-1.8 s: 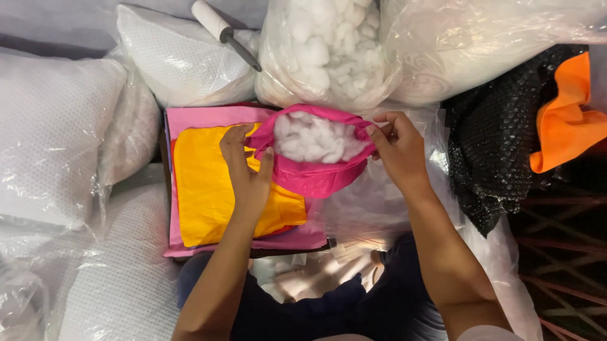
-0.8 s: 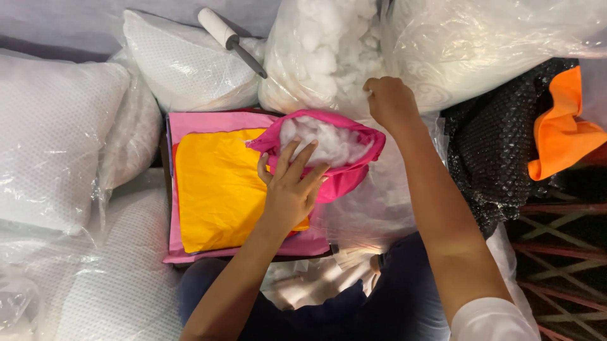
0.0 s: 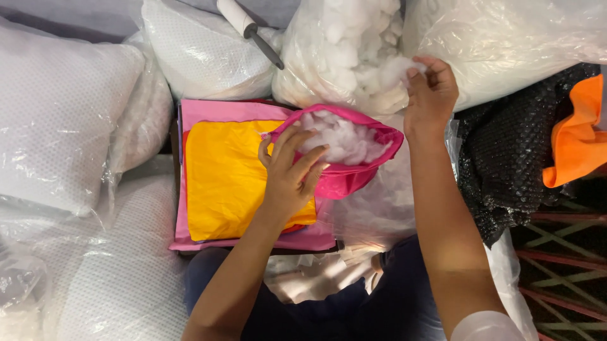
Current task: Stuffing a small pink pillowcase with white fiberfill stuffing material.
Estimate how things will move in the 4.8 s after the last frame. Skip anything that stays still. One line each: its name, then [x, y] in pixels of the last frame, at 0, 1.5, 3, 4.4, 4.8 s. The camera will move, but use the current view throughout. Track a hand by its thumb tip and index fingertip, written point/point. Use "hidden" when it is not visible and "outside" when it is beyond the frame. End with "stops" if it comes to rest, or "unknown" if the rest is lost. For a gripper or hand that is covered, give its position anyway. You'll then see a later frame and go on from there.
small hot pink pillowcase: [337, 150] [328, 142] stops
white fiberfill tuft: [400, 70] [365, 124] [359, 139] hidden hidden
left hand: [326, 164]/[327, 150] [349, 185]/[349, 164] [334, 171]/[355, 145] [315, 169]/[317, 153] [305, 175]/[295, 149]
right hand: [411, 73]/[420, 58] [373, 125]/[380, 125] [370, 144]/[365, 133] [354, 157]/[351, 139] [318, 174]/[307, 159]

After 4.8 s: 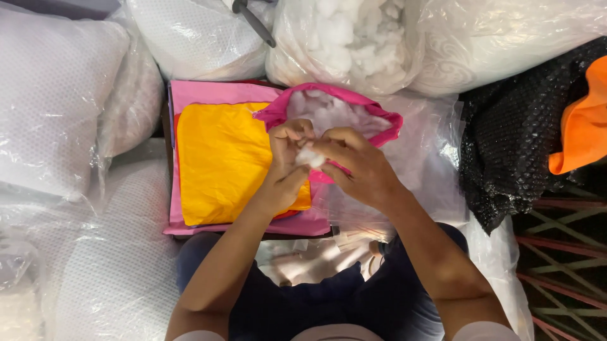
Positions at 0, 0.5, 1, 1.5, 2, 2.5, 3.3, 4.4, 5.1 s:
small hot pink pillowcase: [330, 125] [330, 125] [330, 125] [321, 133] [326, 131] [328, 133] [321, 138] [325, 133] [326, 130]
white fiberfill tuft: [309, 155] [330, 136] [337, 124] hidden hidden hidden hidden hidden hidden
left hand: [307, 165]/[297, 137] [320, 137]/[320, 132] [332, 131]/[327, 132] [308, 150]/[309, 148] [264, 121]/[248, 104] [269, 137]/[271, 134] [306, 146]/[270, 107] [309, 152]/[286, 107] [277, 123]/[278, 112]
right hand: [321, 163]/[310, 148] [348, 131]/[343, 135] [355, 127]/[348, 120] [344, 150]/[341, 147] [327, 161]/[325, 127] [317, 150]/[318, 140] [326, 152]/[328, 137] [328, 139]/[326, 134] [319, 162]/[316, 141]

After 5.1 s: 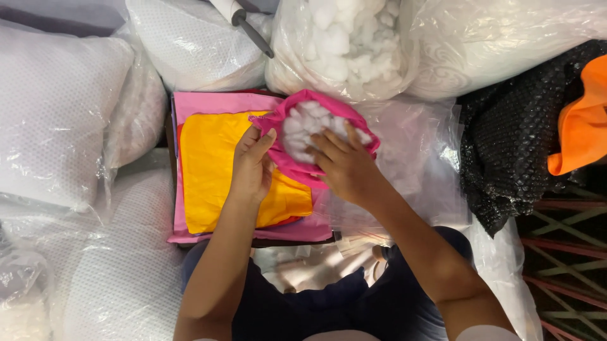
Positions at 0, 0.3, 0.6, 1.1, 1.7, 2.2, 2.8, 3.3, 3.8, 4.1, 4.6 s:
small hot pink pillowcase: [318, 138] [313, 142] [327, 147] [328, 143] [312, 141] [312, 141] [319, 143] [325, 144] [318, 145] [316, 146] [322, 142]
white fiberfill tuft: hidden hidden hidden [404, 59] [298, 153] [386, 101] [288, 124] [288, 125] hidden hidden hidden
white fiberfill tuft: hidden hidden hidden hidden hidden hidden hidden hidden hidden [347, 117] [399, 117]
left hand: [270, 133]/[271, 122] [258, 134]/[260, 124] [266, 134]/[266, 121] [277, 133]/[249, 107] [300, 156]/[294, 138] [245, 127]/[251, 118] [278, 133]/[264, 105] [281, 136]/[274, 124] [258, 126]/[253, 116] [275, 129]/[256, 116] [277, 133]/[254, 111]
right hand: [313, 170]/[308, 150] [348, 144]/[342, 125] [386, 79]/[393, 63] [417, 72]/[422, 65] [303, 151]/[303, 143] [385, 98]/[383, 88] [297, 144]/[277, 126] [294, 141]/[282, 128] [298, 151]/[280, 137] [345, 116]/[340, 105] [392, 118]/[395, 108]

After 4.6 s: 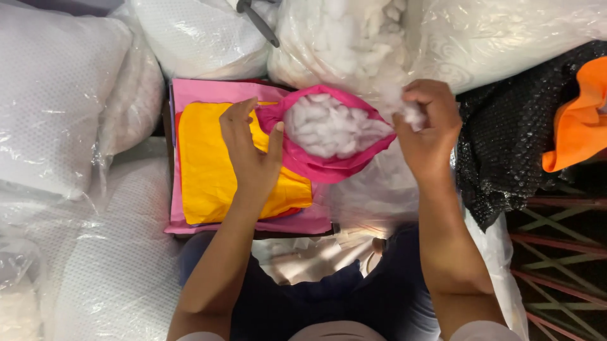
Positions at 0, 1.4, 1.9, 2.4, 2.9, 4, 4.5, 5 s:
left hand: [281, 123]/[259, 98] [340, 149]/[354, 136] [363, 151]/[369, 121] [378, 169]/[381, 150] [360, 172]/[358, 144] [288, 120]/[280, 114] [285, 116]/[286, 115] [289, 118]/[290, 116]
right hand: [399, 111]/[403, 100] [392, 137]/[389, 124] [393, 133]/[392, 121] [389, 134]/[386, 123] [393, 131]/[388, 121] [337, 161]/[333, 135] [322, 169]/[308, 121] [320, 180]/[298, 138]

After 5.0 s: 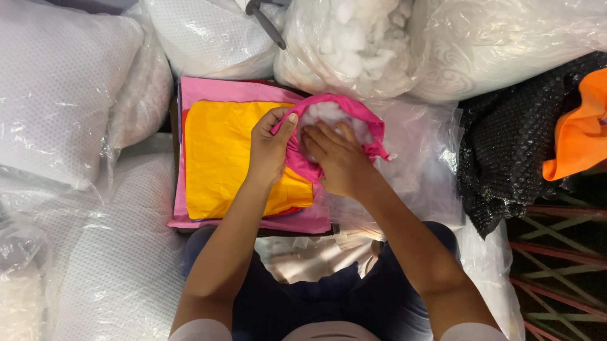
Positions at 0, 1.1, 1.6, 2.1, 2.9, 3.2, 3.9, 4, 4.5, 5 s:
small hot pink pillowcase: [335, 137] [335, 135] [349, 139] [351, 137] [339, 134] [339, 134] [334, 138] [335, 137] [334, 134] [328, 132]
white fiberfill tuft: hidden hidden [415, 55] [400, 41] [406, 111] [369, 105] [344, 136] [344, 139] hidden hidden
left hand: [296, 116]/[298, 114] [293, 120]/[279, 99] [289, 117]/[283, 99] [287, 116]/[283, 98] [367, 145]/[340, 73] [335, 130]/[353, 102] [331, 155]/[340, 153] [321, 156]/[325, 160] [311, 154]/[314, 153] [304, 144]/[273, 111]
right hand: [324, 178]/[304, 136] [381, 149]/[379, 144] [411, 55]/[405, 47] [414, 50]/[415, 38] [410, 115]/[416, 95] [402, 96]/[408, 81] [372, 147]/[364, 140] [375, 144]/[368, 139] [342, 176]/[346, 155] [322, 162]/[311, 146]

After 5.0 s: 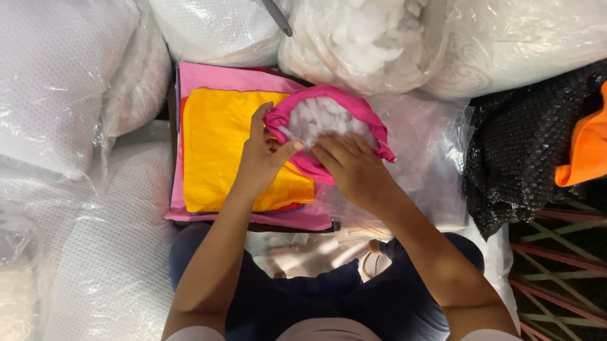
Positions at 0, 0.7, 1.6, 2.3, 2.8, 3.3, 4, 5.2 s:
small hot pink pillowcase: [328, 133] [330, 135] [329, 136] [334, 138] [333, 133] [342, 130] stops
left hand: [303, 143]/[271, 106] [300, 134]/[271, 108] [302, 134]/[283, 118] [306, 130]/[287, 115] [289, 122]/[263, 96] [380, 181]/[372, 138] [269, 135]/[269, 127] [287, 122]/[280, 106]
right hand: [320, 162]/[310, 145] [313, 177]/[309, 147] [306, 155]/[298, 138] [311, 150]/[308, 124] [394, 139]/[392, 132] [405, 131]/[400, 127] [406, 126]/[406, 123] [338, 165]/[333, 143]

